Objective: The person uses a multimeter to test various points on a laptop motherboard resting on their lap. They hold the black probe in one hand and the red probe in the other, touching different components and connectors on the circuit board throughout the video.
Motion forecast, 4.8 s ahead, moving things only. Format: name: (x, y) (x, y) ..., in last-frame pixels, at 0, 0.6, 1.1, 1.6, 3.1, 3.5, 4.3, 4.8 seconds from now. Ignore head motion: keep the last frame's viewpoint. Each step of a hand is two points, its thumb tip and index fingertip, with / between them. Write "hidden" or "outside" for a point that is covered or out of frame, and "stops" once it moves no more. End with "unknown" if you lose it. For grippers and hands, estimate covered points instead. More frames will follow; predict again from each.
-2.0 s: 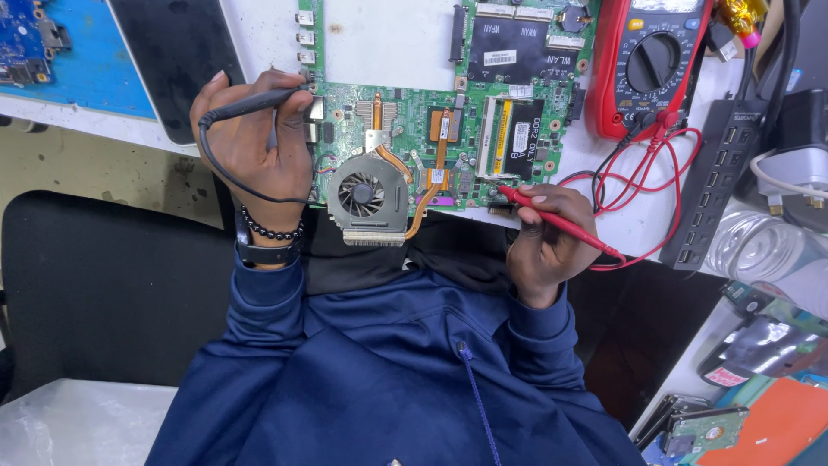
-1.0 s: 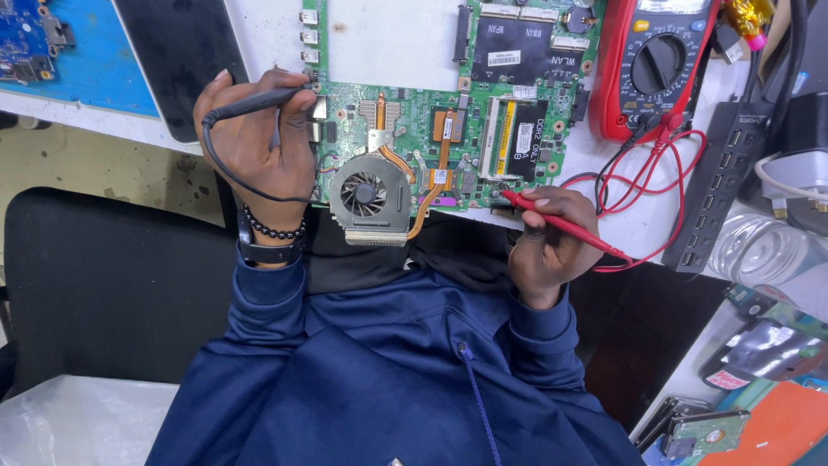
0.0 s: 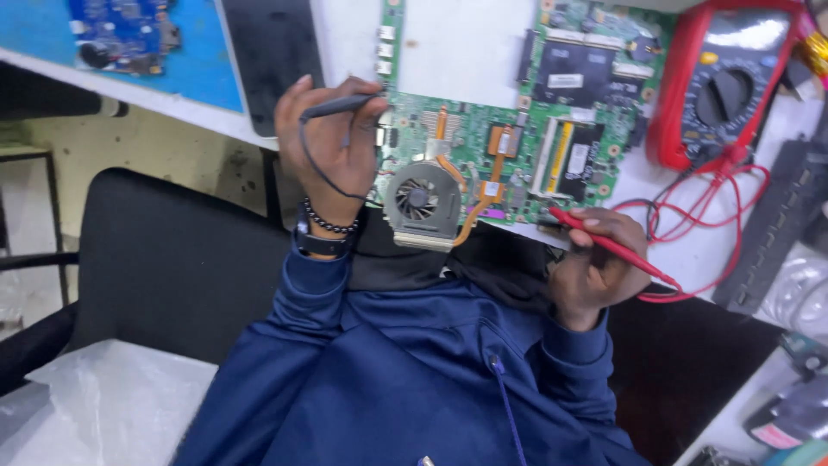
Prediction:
red multimeter probe: (609, 246) (610, 244) (613, 246) (612, 244) (611, 246) (612, 245) (682, 250) (655, 241)
right hand: (584, 225)/(589, 226) (581, 224)/(589, 221) (585, 225)/(597, 225) (581, 221)/(597, 220) (578, 225)/(595, 221) (581, 224)/(593, 222) (664, 227)/(673, 233) (635, 218)/(641, 220)

